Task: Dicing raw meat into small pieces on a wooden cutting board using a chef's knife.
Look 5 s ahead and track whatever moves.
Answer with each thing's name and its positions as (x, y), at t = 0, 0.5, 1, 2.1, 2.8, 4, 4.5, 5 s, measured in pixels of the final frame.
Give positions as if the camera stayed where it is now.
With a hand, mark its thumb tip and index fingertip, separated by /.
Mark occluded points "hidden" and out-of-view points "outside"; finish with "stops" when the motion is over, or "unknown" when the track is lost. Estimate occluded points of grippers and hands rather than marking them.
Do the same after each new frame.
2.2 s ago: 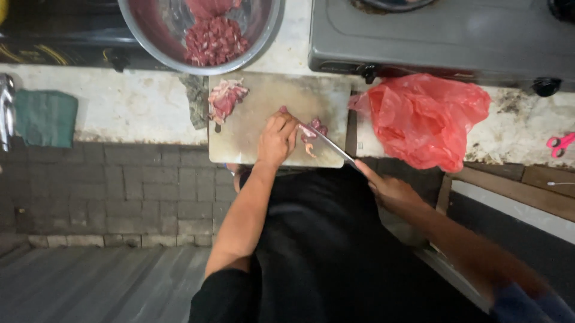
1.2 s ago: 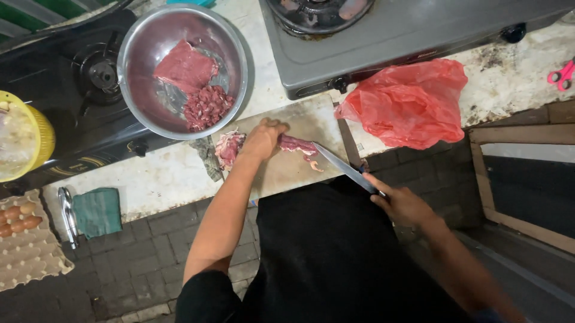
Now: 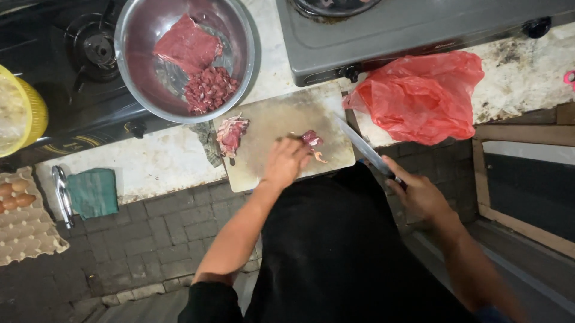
chef's knife: (368, 153) (357, 161) (354, 165) (355, 157) (334, 158) (333, 152) (318, 136) (320, 134)
left hand: (310, 156)/(309, 148) (317, 144)/(310, 146) (309, 139)/(307, 142) (310, 147)/(304, 138) (312, 146)/(308, 141) (316, 142)/(315, 140) (315, 136)/(314, 135) (314, 143)/(311, 135)
right hand: (391, 186)/(385, 156) (378, 195)/(373, 167) (376, 199)/(372, 173) (373, 191)/(370, 162) (357, 189)/(347, 166) (357, 186)/(344, 162) (344, 172)/(330, 145) (341, 169)/(332, 143)

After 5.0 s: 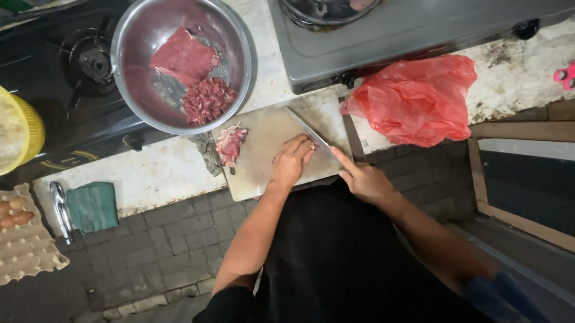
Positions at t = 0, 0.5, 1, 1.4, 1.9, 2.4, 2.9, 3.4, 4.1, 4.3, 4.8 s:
chef's knife: (320, 141) (332, 161) (323, 153) (306, 138) (317, 145) (323, 160) (305, 144) (312, 146) (316, 165) (315, 163) (297, 147)
left hand: (314, 149)/(311, 141) (313, 148)/(311, 147) (309, 141)/(310, 141) (310, 147)/(310, 144) (305, 151)/(305, 147) (307, 152)/(307, 151) (303, 146)/(303, 145) (303, 156)/(306, 153) (300, 159)/(298, 158) stops
right hand: (342, 175)/(333, 149) (355, 193)/(345, 167) (354, 187)/(329, 171) (326, 173)/(314, 147) (334, 175)/(327, 146) (346, 190)/(337, 166) (326, 178)/(315, 152) (328, 172)/(323, 146) (340, 196)/(331, 173) (336, 195)/(326, 169) (318, 178)/(308, 152)

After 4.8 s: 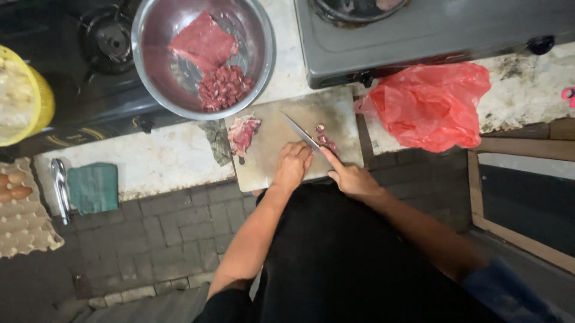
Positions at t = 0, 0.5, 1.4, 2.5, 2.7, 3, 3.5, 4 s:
chef's knife: (311, 142) (333, 141) (340, 157) (328, 149) (329, 154) (339, 162) (313, 139) (326, 150)
left hand: (313, 154)/(312, 149) (323, 147)/(323, 140) (324, 144)/(323, 142) (318, 151)/(317, 147) (317, 152)/(316, 149) (318, 150)/(317, 149) (317, 148)/(317, 145) (317, 158)/(319, 152)
right hand: (329, 174)/(321, 147) (348, 171)/(344, 146) (361, 192)/(352, 166) (347, 178)/(340, 154) (351, 186)/(342, 163) (364, 196)/(353, 170) (333, 174)/(323, 148) (345, 176)/(338, 150)

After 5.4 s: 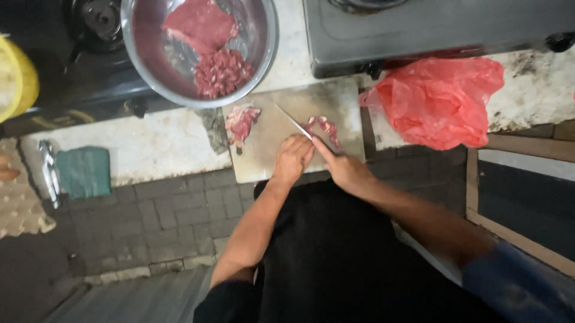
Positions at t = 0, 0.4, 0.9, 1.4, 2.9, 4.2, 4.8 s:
chef's knife: (305, 132) (317, 138) (321, 151) (315, 144) (330, 148) (333, 154) (325, 139)
right hand: (326, 167)/(313, 139) (335, 167)/(327, 138) (346, 183)/(336, 158) (336, 181)/(327, 152) (350, 179)/(344, 154) (352, 187)/(346, 161) (342, 169)/(340, 140)

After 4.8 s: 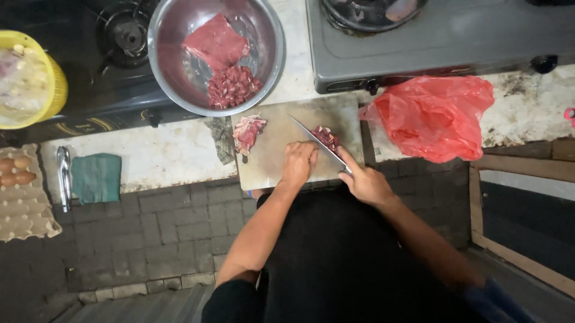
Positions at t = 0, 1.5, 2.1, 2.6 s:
chef's knife: (325, 148) (365, 165) (360, 167) (369, 168)
left hand: (317, 150)/(317, 148) (326, 141)/(323, 140) (337, 146)/(334, 146) (324, 137)/(327, 128)
right hand: (341, 176)/(340, 150) (384, 197)/(390, 171) (376, 194)/(382, 171) (388, 198)/(385, 187)

